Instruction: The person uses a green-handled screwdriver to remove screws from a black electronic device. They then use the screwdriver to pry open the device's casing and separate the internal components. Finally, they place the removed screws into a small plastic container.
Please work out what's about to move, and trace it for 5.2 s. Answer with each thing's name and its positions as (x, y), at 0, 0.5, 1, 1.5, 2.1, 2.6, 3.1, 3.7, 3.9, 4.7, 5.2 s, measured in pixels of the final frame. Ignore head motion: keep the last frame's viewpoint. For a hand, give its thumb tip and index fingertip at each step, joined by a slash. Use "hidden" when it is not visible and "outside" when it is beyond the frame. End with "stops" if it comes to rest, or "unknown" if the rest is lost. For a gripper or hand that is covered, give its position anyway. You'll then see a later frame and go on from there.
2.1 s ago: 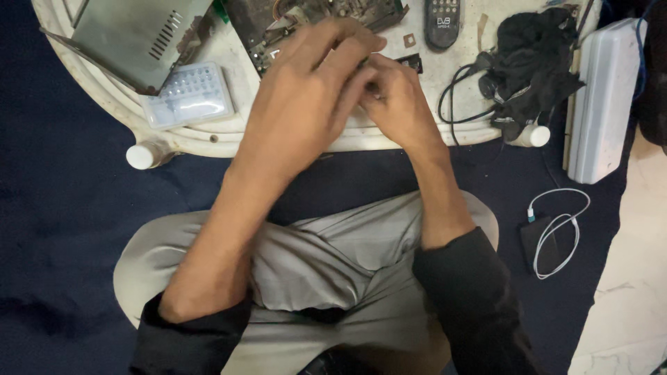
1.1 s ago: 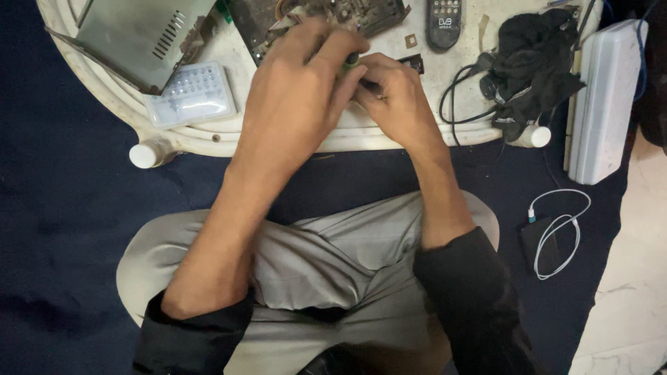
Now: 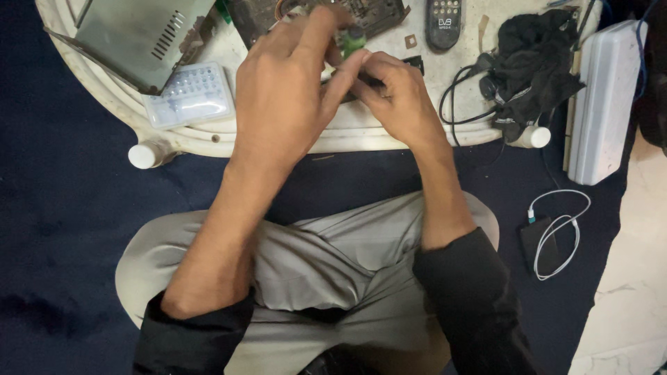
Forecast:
green-handled screwdriver: (353, 43) (368, 28) (371, 22) (372, 22) (372, 19) (371, 21) (357, 22) (350, 22) (345, 27) (349, 47) (352, 46)
black front panel with green circuit strip: (411, 65) (349, 89) (348, 87) (349, 86) (352, 84) (348, 83) (341, 78) (357, 81) (359, 81) (410, 64) (413, 63)
left hand: (357, 54)/(337, 25) (335, 88)/(333, 80) (334, 87)/(327, 77) (337, 84)/(331, 77) (333, 78)/(328, 72) (342, 100)/(325, 80) (331, 104)/(331, 110) (347, 52)/(341, 14) (351, 47)/(338, 9) (350, 61)/(345, 20) (344, 63)/(339, 20)
right hand: (352, 83)/(354, 64) (357, 71)/(350, 60) (363, 66)/(357, 55) (363, 67)/(359, 55) (362, 68)/(359, 55) (361, 69)/(358, 57) (358, 74)/(352, 65) (347, 82)/(344, 63) (344, 84)/(342, 67) (345, 85)/(346, 72) (352, 86)/(352, 76)

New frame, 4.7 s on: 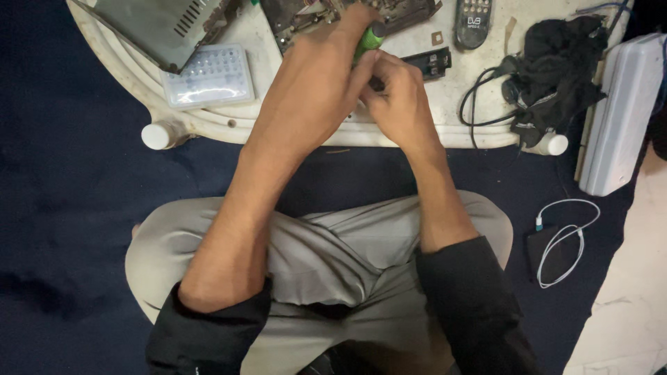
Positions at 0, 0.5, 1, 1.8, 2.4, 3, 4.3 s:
left hand: (372, 55)/(372, 13) (367, 56)/(367, 12) (365, 60)/(366, 22) (359, 56)/(364, 16) (356, 63)/(366, 32) (352, 69)/(364, 40) (341, 59)/(348, 22)
right hand: (359, 81)/(361, 68) (365, 81)/(366, 72) (364, 82)/(366, 71) (363, 86)/(362, 68) (372, 85)/(363, 67) (365, 83)/(363, 67) (353, 84)/(355, 65)

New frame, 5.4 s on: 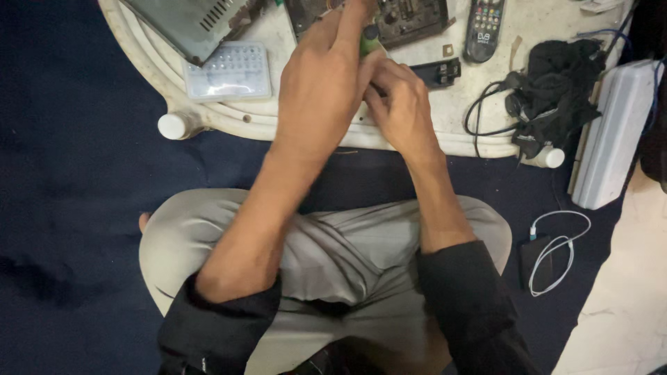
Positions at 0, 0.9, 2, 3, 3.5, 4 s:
left hand: (375, 53)/(367, 6) (387, 59)/(385, 27) (394, 51)/(375, 25) (389, 60)/(401, 28) (383, 56)/(390, 17) (385, 56)/(374, 22)

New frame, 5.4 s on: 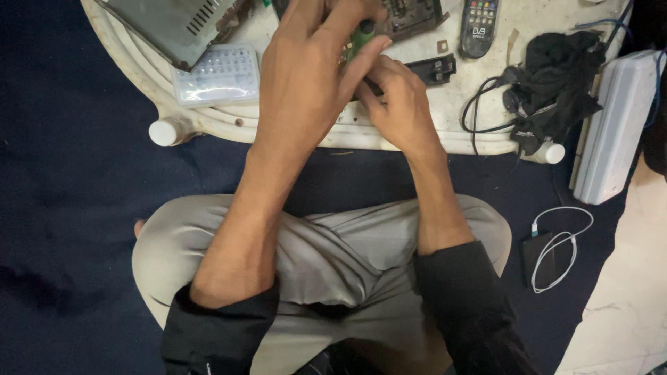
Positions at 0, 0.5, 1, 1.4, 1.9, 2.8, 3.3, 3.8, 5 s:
green-handled screwdriver: (362, 37) (370, 29) (382, 28) (383, 28) (384, 24) (354, 27) (349, 30) (342, 31) (367, 31)
black front panel with green circuit strip: (431, 71) (377, 82) (378, 83) (378, 83) (377, 78) (422, 74) (417, 71) (413, 61) (424, 55)
left hand: (379, 47)/(370, 18) (329, 14)/(326, 8) (341, 92)/(334, 68) (342, 79)/(337, 72) (351, 97)/(342, 104) (349, 47)/(342, 18) (333, 53)/(334, 27) (327, 59)/(328, 15) (365, 58)/(349, 30)
right hand: (354, 80)/(356, 63) (355, 72)/(354, 64) (359, 70)/(350, 60) (359, 70)/(350, 60) (361, 69)/(354, 61) (337, 88)/(335, 68) (334, 107)/(336, 71) (339, 101)/(341, 63) (360, 88)/(358, 69)

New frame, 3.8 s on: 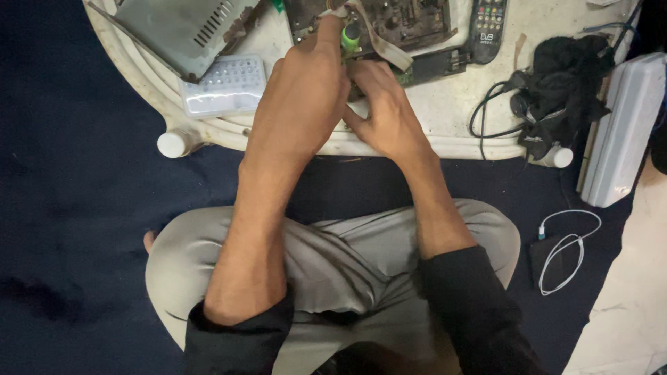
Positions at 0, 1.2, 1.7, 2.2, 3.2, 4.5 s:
green-handled screwdriver: (349, 41) (373, 39) (381, 49) (378, 51) (374, 62) (361, 74)
left hand: (334, 69)/(336, 25) (372, 67)/(357, 40) (374, 72)/(364, 36) (370, 74)/(363, 42) (351, 82)/(362, 45) (344, 77)/(351, 49)
right hand: (345, 108)/(346, 71) (365, 95)/(364, 76) (364, 105)/(363, 86) (371, 103)/(361, 85) (361, 103)/(360, 83) (356, 97)/(358, 89)

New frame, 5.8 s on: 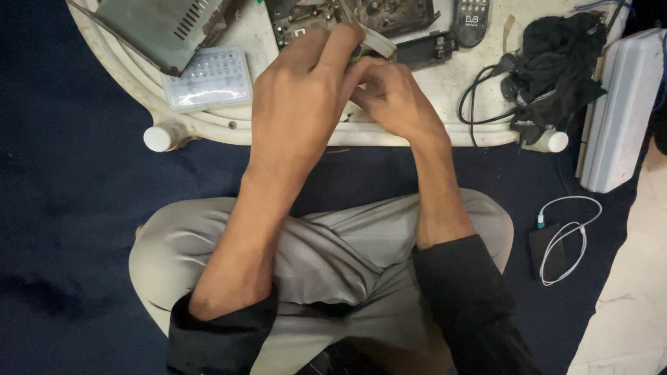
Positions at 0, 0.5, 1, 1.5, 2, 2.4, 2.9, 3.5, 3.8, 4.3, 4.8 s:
left hand: (365, 63)/(352, 37) (365, 63)/(350, 37) (365, 61)/(350, 36) (365, 64)/(351, 37) (353, 70)/(353, 41) (363, 64)/(347, 35) (363, 59)/(349, 31) (357, 79)/(355, 60) (375, 72)/(370, 42) (374, 71)/(368, 45) (360, 74)/(368, 37)

